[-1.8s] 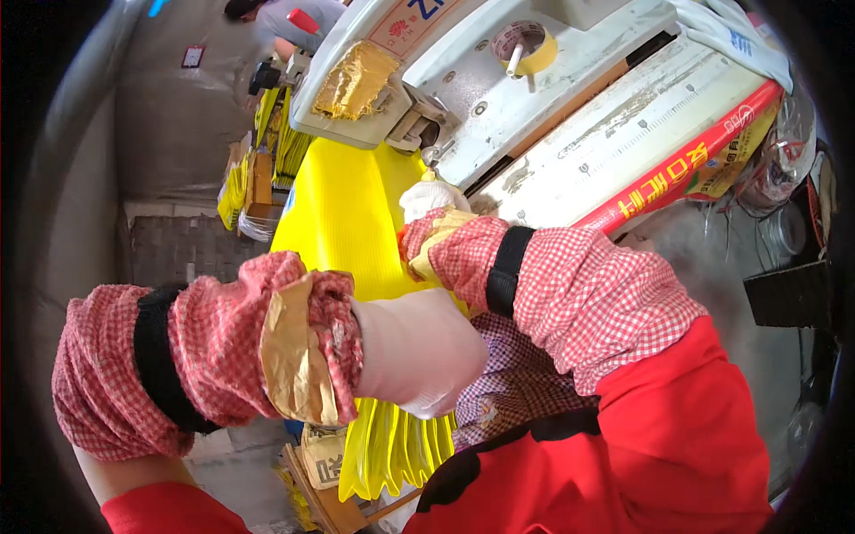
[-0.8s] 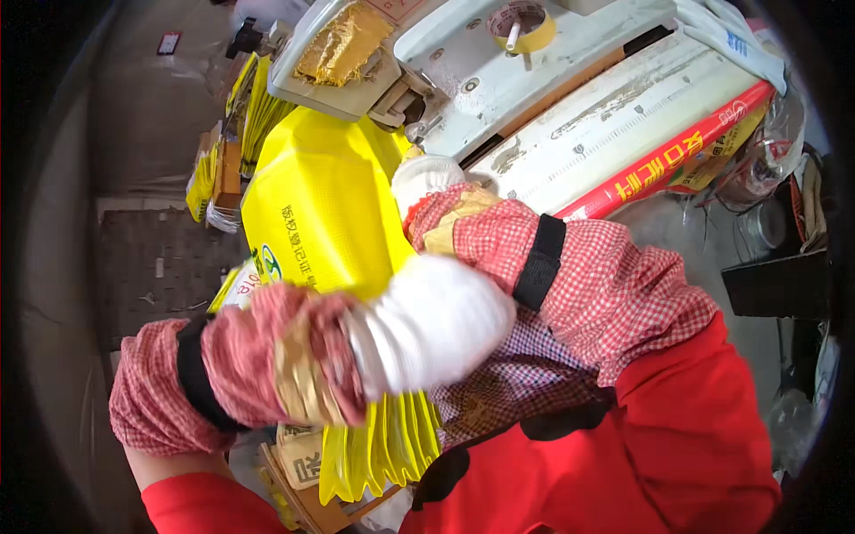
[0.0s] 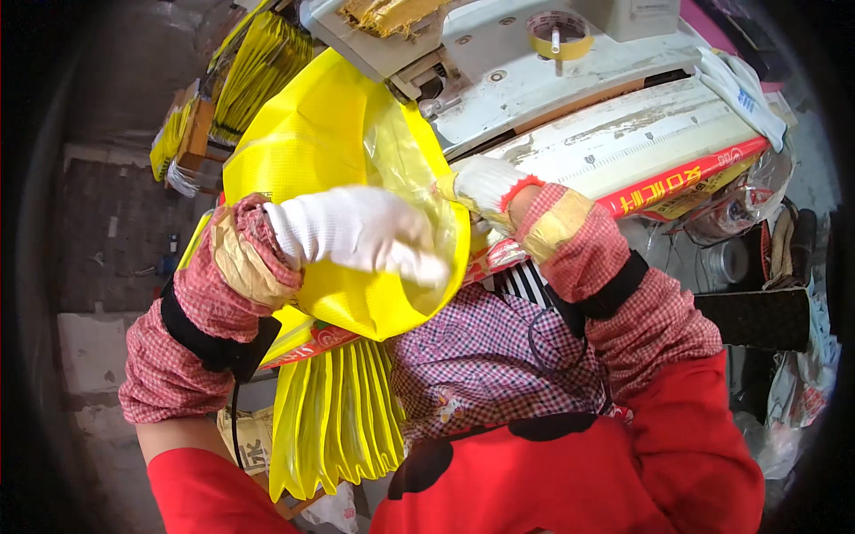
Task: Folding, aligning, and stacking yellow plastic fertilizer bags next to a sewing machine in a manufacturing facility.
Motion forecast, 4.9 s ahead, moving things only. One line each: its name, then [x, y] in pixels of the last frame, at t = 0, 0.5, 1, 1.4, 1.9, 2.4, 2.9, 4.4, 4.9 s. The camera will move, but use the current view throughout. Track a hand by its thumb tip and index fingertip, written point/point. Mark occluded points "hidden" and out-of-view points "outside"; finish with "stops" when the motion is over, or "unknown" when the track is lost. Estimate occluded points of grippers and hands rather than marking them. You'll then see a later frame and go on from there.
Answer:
yellow fertilizer bag: [307, 167] [262, 153] [275, 177] [232, 241] [242, 222] [265, 286] [262, 315] [279, 338] [260, 364]
left hand: [434, 248]/[409, 236] [421, 184]/[411, 170] [150, 247]/[153, 212] [161, 316]/[148, 263] [224, 290]/[226, 282] [240, 373]/[229, 359] [324, 401]/[340, 380] [362, 439]/[353, 428] [328, 434]/[340, 415]
right hand: [447, 192]/[455, 190] [432, 164]/[432, 181] [388, 172]/[393, 166] [316, 185]/[313, 171] [387, 165]/[387, 162] [204, 200]/[209, 168] [354, 215]/[350, 183] [320, 340]/[301, 322] [325, 314]/[301, 289]

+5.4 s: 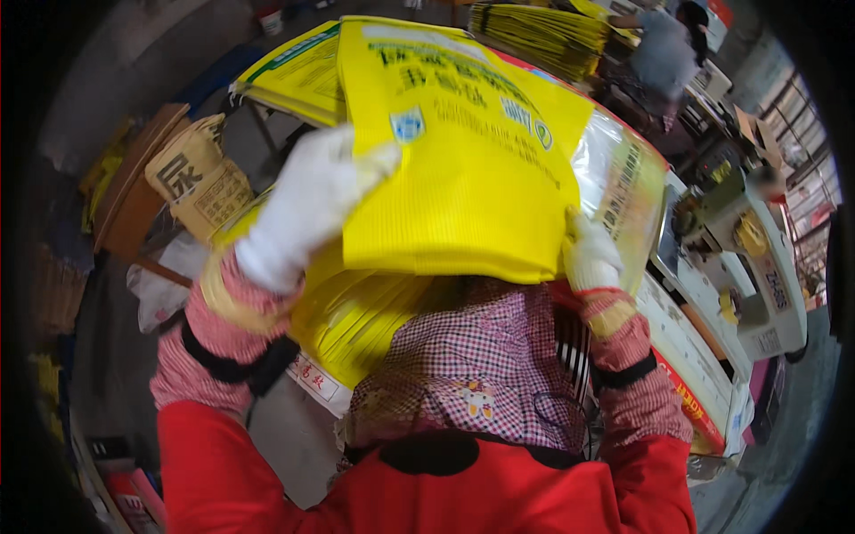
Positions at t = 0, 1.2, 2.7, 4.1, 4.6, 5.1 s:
yellow fertilizer bag: [448, 133] [322, 240] hidden hidden [324, 210] [324, 210]
yellow fertilizer bag: [305, 73] [305, 73] [437, 99] [439, 135] [416, 137] [401, 147]
left hand: [395, 148]/[407, 147] [333, 359]/[332, 365] [566, 170]/[567, 167] [537, 80]/[525, 80] [566, 79]/[554, 70] [583, 130]/[589, 132]
right hand: [570, 235]/[571, 212] [429, 245]/[426, 230] [630, 180]/[621, 177] [467, 291]/[462, 275] [562, 102]/[540, 108] [496, 152]/[495, 146]

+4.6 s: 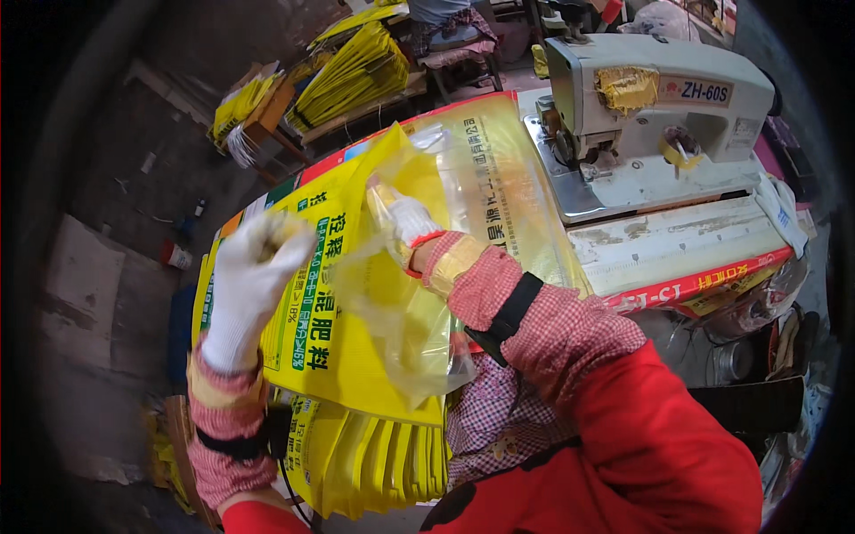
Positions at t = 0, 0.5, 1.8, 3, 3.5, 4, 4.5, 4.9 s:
yellow fertilizer bag: [327, 294] [325, 309] [361, 293] [451, 344] [439, 342] [419, 219] [372, 260] [401, 179]
left hand: [308, 237]/[300, 233] [403, 188]/[411, 180] [456, 59]/[445, 59] [533, 145]/[540, 139] [537, 172]/[539, 166] [494, 81]/[501, 79] [602, 280]/[589, 254] [555, 298]/[505, 252]
right hand: [367, 186]/[365, 198] [367, 281]/[365, 270] [571, 265]/[569, 228] [621, 312]/[616, 306] [636, 343]/[631, 337] [555, 196]/[553, 195] [553, 202]/[549, 200] [554, 204]/[550, 192]

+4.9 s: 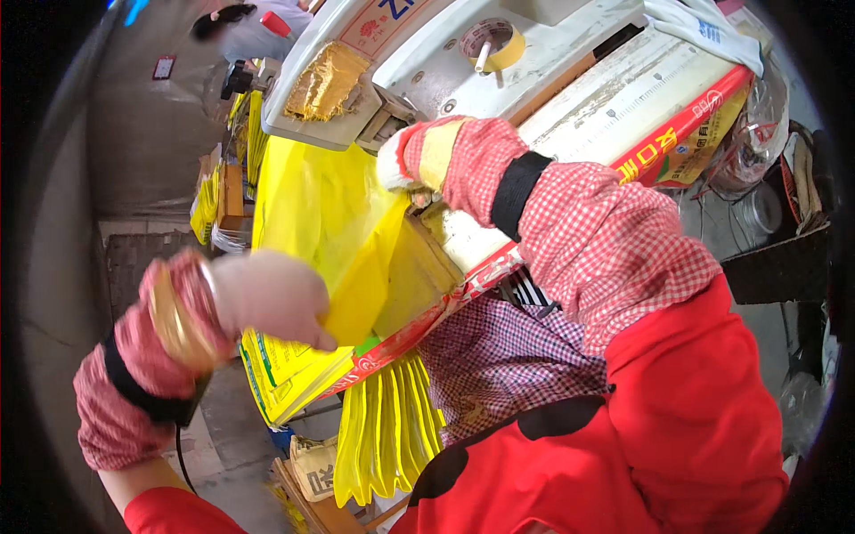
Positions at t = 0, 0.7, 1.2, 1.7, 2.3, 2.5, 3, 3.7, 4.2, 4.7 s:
yellow fertilizer bag: [314, 234] [317, 236] [312, 235] [303, 233] [313, 233] [289, 233] [223, 268] [261, 333] [225, 432] [273, 411]
left hand: [329, 348]/[296, 328] [395, 373]/[382, 349] [404, 386]/[392, 383] [425, 368]/[411, 355] [397, 361]/[389, 345] [417, 285]/[411, 282] [292, 308]/[287, 305] [312, 352]/[311, 344] [307, 423]/[301, 423] [359, 430]/[360, 418]
right hand: [408, 193]/[402, 183] [430, 252]/[430, 231] [424, 235]/[411, 238] [378, 193]/[369, 210] [404, 212]/[409, 202] [406, 203]/[407, 196] [374, 222]/[351, 189] [393, 310]/[384, 300] [353, 326]/[302, 288] [364, 278]/[362, 273]

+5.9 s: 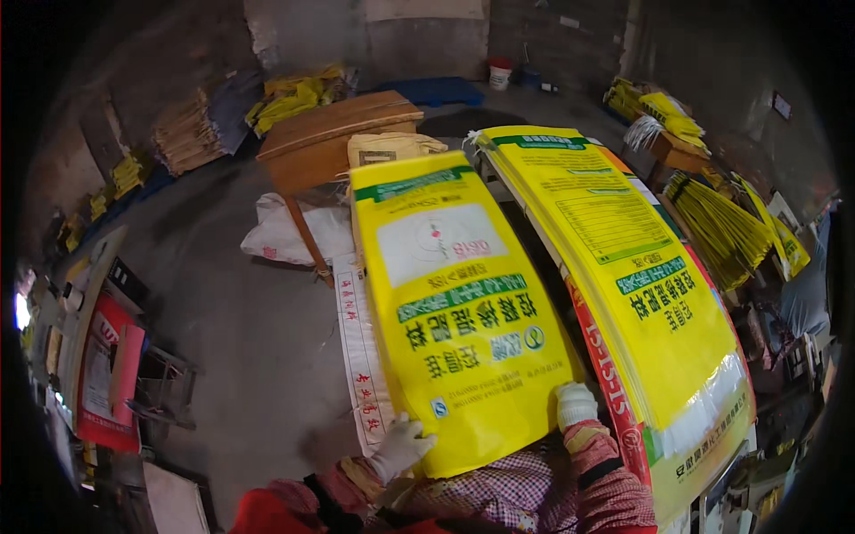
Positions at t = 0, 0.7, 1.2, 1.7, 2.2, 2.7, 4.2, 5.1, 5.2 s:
yellow fertilizer bag: [461, 307] [547, 336] [596, 338] [596, 338] [596, 338] hidden hidden hidden hidden
yellow fertilizer bag: [621, 254] [621, 254] [616, 263] [617, 267] [616, 258] [616, 253] [599, 305] [595, 363] [607, 374]
left hand: [431, 442]/[424, 431] [558, 395]/[560, 383] [678, 414]/[691, 395] [662, 437]/[668, 433] [692, 389]/[685, 381] [691, 390]/[689, 381] [806, 355]/[810, 345] [775, 402]/[775, 395] [780, 395]/[778, 390]
right hand: [567, 391]/[563, 391] [567, 439]/[566, 426] [578, 479]/[576, 465] [697, 425]/[675, 423] [688, 387]/[686, 393] [687, 378]/[689, 369] [628, 478]/[636, 461] [669, 488]/[669, 480] [677, 482]/[680, 474]

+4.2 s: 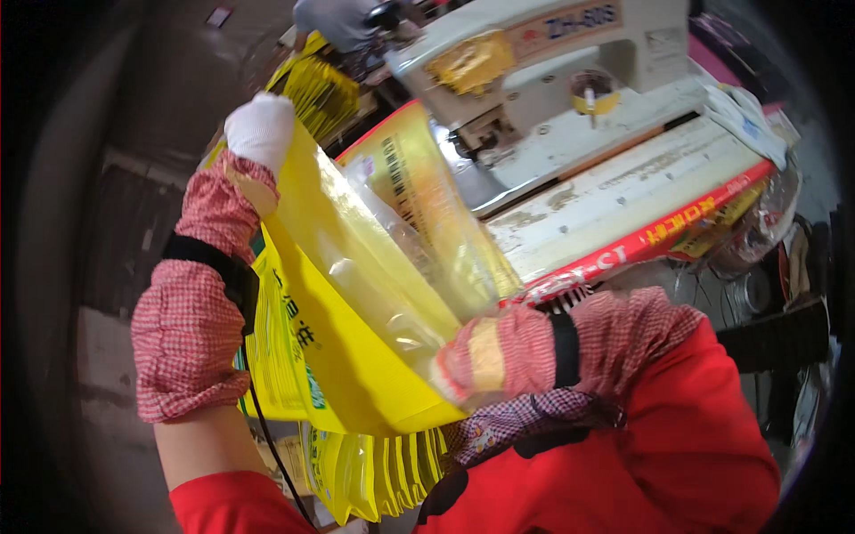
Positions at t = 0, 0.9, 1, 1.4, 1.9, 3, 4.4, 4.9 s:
yellow fertilizer bag: [327, 327] [376, 321] [386, 305] [437, 324] [434, 319] [371, 266] [364, 214] [361, 209]
left hand: [280, 111]/[273, 107] [349, 128]/[345, 128] [343, 119]/[342, 122] [438, 156]/[439, 157] [446, 175]/[452, 170] [497, 256]/[461, 233] [466, 341]/[457, 329] [460, 295]/[447, 295]
right hand: [428, 352]/[420, 331] [444, 292]/[445, 278] [431, 288]/[432, 273] [561, 300]/[550, 279] [562, 310]/[554, 291] [472, 198]/[465, 195] [462, 217]/[457, 217] [451, 197]/[438, 204]

